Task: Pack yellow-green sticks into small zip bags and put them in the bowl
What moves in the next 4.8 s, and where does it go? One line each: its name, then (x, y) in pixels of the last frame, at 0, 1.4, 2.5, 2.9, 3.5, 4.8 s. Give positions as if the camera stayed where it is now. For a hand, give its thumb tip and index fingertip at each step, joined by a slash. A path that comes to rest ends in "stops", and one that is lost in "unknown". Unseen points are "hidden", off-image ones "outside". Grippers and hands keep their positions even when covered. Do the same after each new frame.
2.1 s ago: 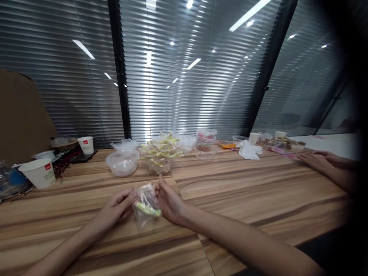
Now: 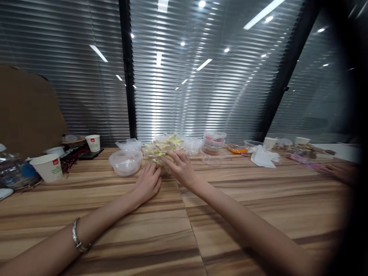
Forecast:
left hand: (160, 177)/(163, 170) (161, 168)/(162, 168) unknown
right hand: (169, 163)/(162, 159) (175, 170)/(172, 162) (169, 168)/(169, 168) (174, 166)/(173, 161) (173, 164)/(172, 163) (169, 167)/(170, 172)

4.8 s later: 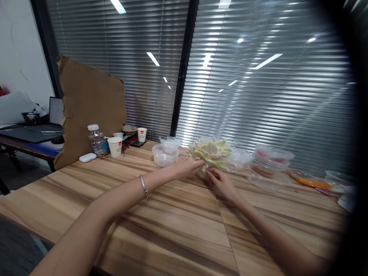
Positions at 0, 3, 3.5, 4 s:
right hand: (208, 173)/(208, 178) (188, 184)/(189, 167) (198, 200)/(198, 205) (191, 193)/(191, 201)

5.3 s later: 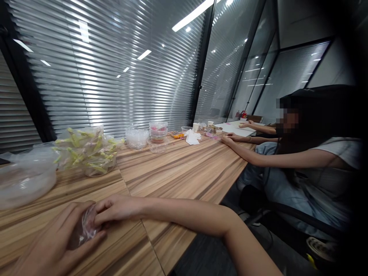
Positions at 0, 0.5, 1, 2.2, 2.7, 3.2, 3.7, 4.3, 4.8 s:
small clear zip bag: (86, 226) (84, 226) (77, 219) (77, 209) (78, 212) (85, 210) (77, 233) (78, 229) (76, 228)
yellow-green stick: hidden hidden hidden (119, 193) (101, 199) (94, 203) (87, 206) (90, 211) (87, 214)
right hand: (91, 225)/(90, 226) (84, 230)/(94, 230) (86, 225)/(83, 214) (123, 191)/(122, 185) (110, 189)/(117, 199) (105, 194)/(103, 191) (105, 195)/(103, 194) (102, 201)/(106, 199) (97, 216)/(95, 208)

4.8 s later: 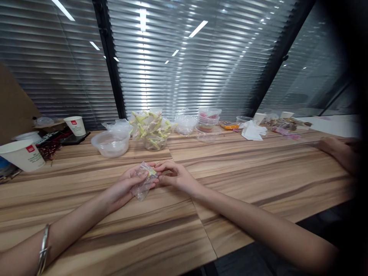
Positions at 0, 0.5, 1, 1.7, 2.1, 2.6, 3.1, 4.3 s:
small clear zip bag: (144, 182) (154, 174) (155, 170) (159, 177) (148, 176) (151, 175) stops
yellow-green stick: (151, 175) (156, 173) (157, 170) (159, 178) (148, 177) stops
small zip bag with yellow-green stick: hidden hidden (170, 132) (170, 132) (177, 138) (180, 132) (158, 101) hidden
left hand: (150, 173)/(155, 166) (153, 173)/(157, 164) (153, 173)/(156, 168) (154, 174)/(152, 169) (143, 172)/(144, 169) stops
right hand: (159, 179)/(156, 173) (165, 163)/(164, 163) (160, 168)/(154, 168) (164, 161)/(162, 166) (171, 146)/(180, 133) (181, 133)/(182, 134) (167, 99)/(163, 97) unknown

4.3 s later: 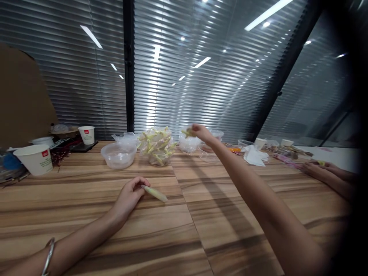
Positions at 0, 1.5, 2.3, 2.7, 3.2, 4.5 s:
small clear zip bag: (155, 193) (155, 179) (160, 180) (160, 177) (158, 181) (159, 185)
yellow-green stick: (155, 193) (155, 178) (162, 178) (161, 174) (158, 179) (160, 185)
left hand: (147, 189)/(149, 186) (145, 181)/(142, 178) (152, 188)/(150, 181) (154, 185)/(153, 168) (152, 182)/(150, 171) (153, 184)/(152, 173)

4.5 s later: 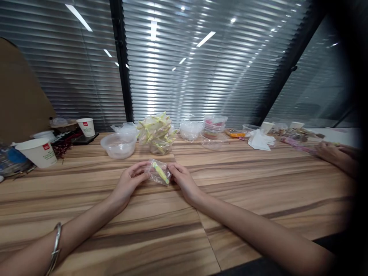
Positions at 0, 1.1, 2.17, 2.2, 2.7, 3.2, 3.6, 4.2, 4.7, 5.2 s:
yellow-green stick: (160, 172) (163, 176) (144, 167) (145, 168) (142, 171) (144, 172) (148, 170) (156, 171) (162, 175) (159, 173)
left hand: (152, 172)/(152, 162) (152, 173)/(156, 167) (146, 166)/(143, 167) (147, 167)/(145, 168) (144, 167)/(145, 165) (143, 166)/(146, 162) (143, 168)/(141, 163) (145, 168)/(144, 166) (154, 176)/(151, 171) (152, 173)/(152, 165)

